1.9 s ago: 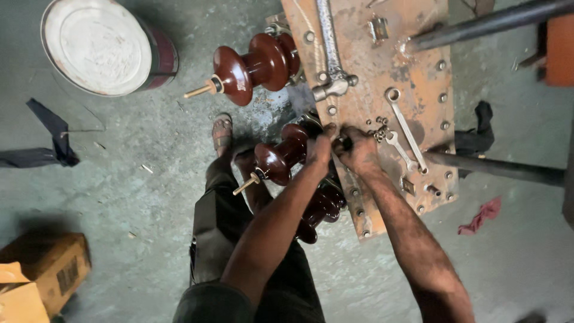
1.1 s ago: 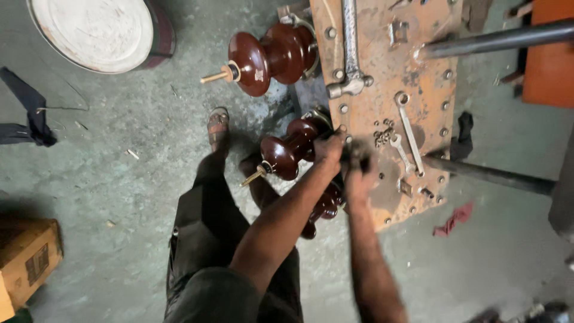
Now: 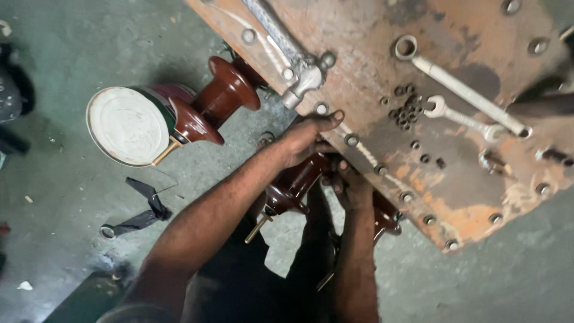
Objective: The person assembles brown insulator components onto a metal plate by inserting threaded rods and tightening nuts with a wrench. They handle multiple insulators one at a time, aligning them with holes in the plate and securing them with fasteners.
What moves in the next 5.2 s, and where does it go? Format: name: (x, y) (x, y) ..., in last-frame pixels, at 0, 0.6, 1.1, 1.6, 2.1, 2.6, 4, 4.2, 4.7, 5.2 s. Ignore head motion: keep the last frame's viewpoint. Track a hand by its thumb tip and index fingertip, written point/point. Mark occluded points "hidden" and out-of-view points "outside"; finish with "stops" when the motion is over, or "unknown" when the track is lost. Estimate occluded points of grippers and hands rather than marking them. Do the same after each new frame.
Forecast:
left hand: (342, 112)/(349, 121) (340, 115)/(346, 119) (337, 112)/(341, 117) (340, 114)/(340, 121) (314, 137)/(320, 131) (317, 135)/(322, 141) (321, 125)/(353, 106) (314, 127)/(351, 104) (315, 121)/(354, 104) (315, 114)/(350, 107)
right hand: (342, 163)/(337, 161) (335, 165)/(335, 170) (336, 169)/(334, 161) (341, 166)/(337, 164) (353, 182)/(349, 173) (353, 197)/(354, 185) (384, 146)/(375, 127) (377, 129)/(374, 108) (364, 128)/(365, 111) (366, 134)/(350, 111)

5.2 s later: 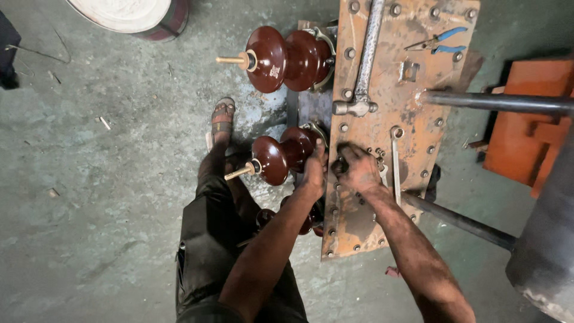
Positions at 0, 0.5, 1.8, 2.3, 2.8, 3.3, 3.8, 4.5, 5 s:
left hand: (321, 130)/(333, 142) (320, 130)/(335, 144) (325, 128)/(341, 133) (322, 128)/(340, 131) (322, 125)/(341, 128) (325, 126)/(345, 134) (328, 130)/(346, 142) (325, 129)/(331, 139) (329, 134)/(326, 142)
right hand: (336, 165)/(340, 145) (335, 157)/(342, 147) (343, 159)/(346, 148) (339, 148)/(345, 153) (340, 152)/(345, 152) (339, 158)/(346, 146) (343, 158)/(353, 148) (340, 155)/(346, 157) (339, 156)/(343, 162)

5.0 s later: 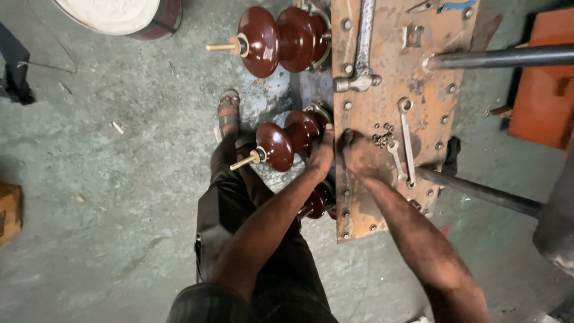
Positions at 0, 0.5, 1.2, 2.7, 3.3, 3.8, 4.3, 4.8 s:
ball-peen hammer: (364, 39) (364, 39) (364, 39) (364, 39) (368, 27) (389, 42) stops
small dark hex nut: hidden hidden hidden hidden hidden (373, 152) (367, 147) (359, 155)
left hand: (331, 113)/(330, 122) (342, 118)/(343, 130) (343, 117)/(348, 123) (336, 110)/(327, 108) (368, 101)/(364, 83) (356, 108)/(365, 97) (337, 118)/(332, 115) (363, 129)/(352, 142)
right hand: (345, 135)/(350, 141) (346, 131)/(354, 129) (344, 127)/(346, 137) (369, 159)/(390, 154) (365, 143)/(384, 141) (372, 151)/(387, 146) (365, 146)/(376, 142) (354, 155)/(368, 154)

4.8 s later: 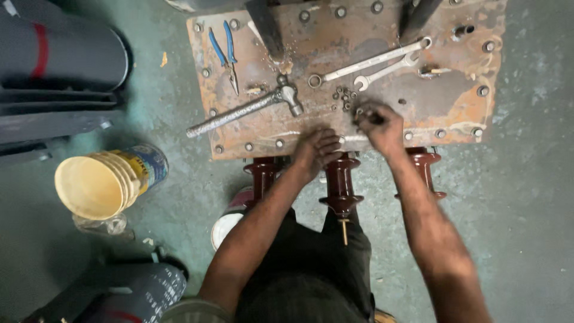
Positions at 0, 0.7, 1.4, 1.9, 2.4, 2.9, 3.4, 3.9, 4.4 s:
small dark hex nut: (359, 112) (322, 160) hidden hidden hidden hidden hidden hidden hidden
left hand: (326, 121)/(341, 125) (321, 125)/(315, 127) (315, 152)/(304, 132) (312, 152)/(304, 130) (309, 150)/(301, 133) (304, 150)/(295, 132) (300, 150)/(292, 134) stops
right hand: (358, 117)/(360, 101) (326, 156)/(319, 151) (321, 137)/(314, 128) (317, 140)/(308, 126) (305, 133)/(300, 123) (319, 139)/(310, 124) (310, 141)/(300, 124) (306, 142)/(297, 131) (292, 156)/(306, 142)

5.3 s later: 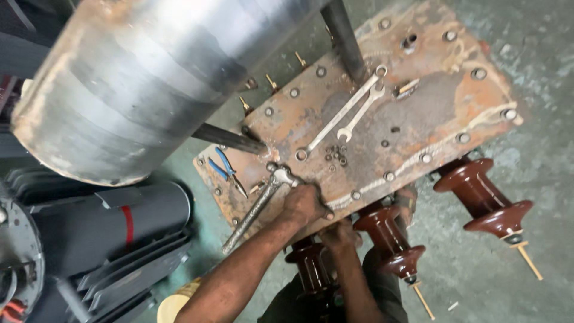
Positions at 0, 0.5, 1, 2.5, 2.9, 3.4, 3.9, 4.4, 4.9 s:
left hand: (330, 217)/(316, 200) (332, 215)/(317, 198) (332, 213)/(317, 195) (334, 215)/(319, 196) (334, 213)/(318, 194) (333, 211)/(318, 194) (377, 203)/(364, 192) (368, 211)/(359, 205) (365, 212)/(357, 207)
right hand: (336, 200)/(326, 192) (339, 195)/(330, 192) (337, 192)/(328, 187) (337, 202)/(318, 193) (333, 195)/(319, 191) (328, 197)/(325, 188) (328, 199)/(333, 186) (317, 214)/(320, 196) (311, 222)/(310, 206)

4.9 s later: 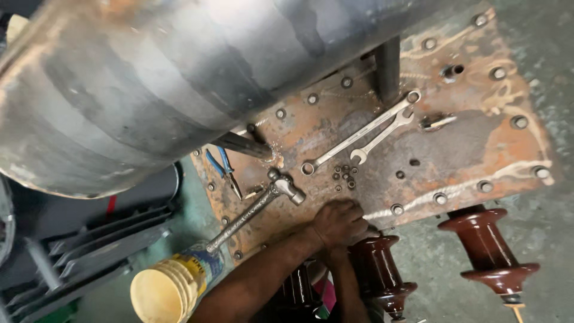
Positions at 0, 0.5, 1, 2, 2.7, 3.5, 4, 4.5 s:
left hand: (363, 233)/(356, 227) (373, 230)/(361, 223) (328, 238)/(324, 231) (333, 232)/(331, 226) (300, 222)/(298, 214) (304, 258)/(299, 249) (303, 257)/(298, 250) (300, 254)/(297, 249)
right hand: (304, 229)/(306, 212) (307, 224)/(310, 215) (328, 247)/(330, 233) (299, 222)/(295, 212) (271, 257)/(264, 250) (283, 227)/(282, 212) (285, 228)/(282, 213) (279, 231)/(277, 219)

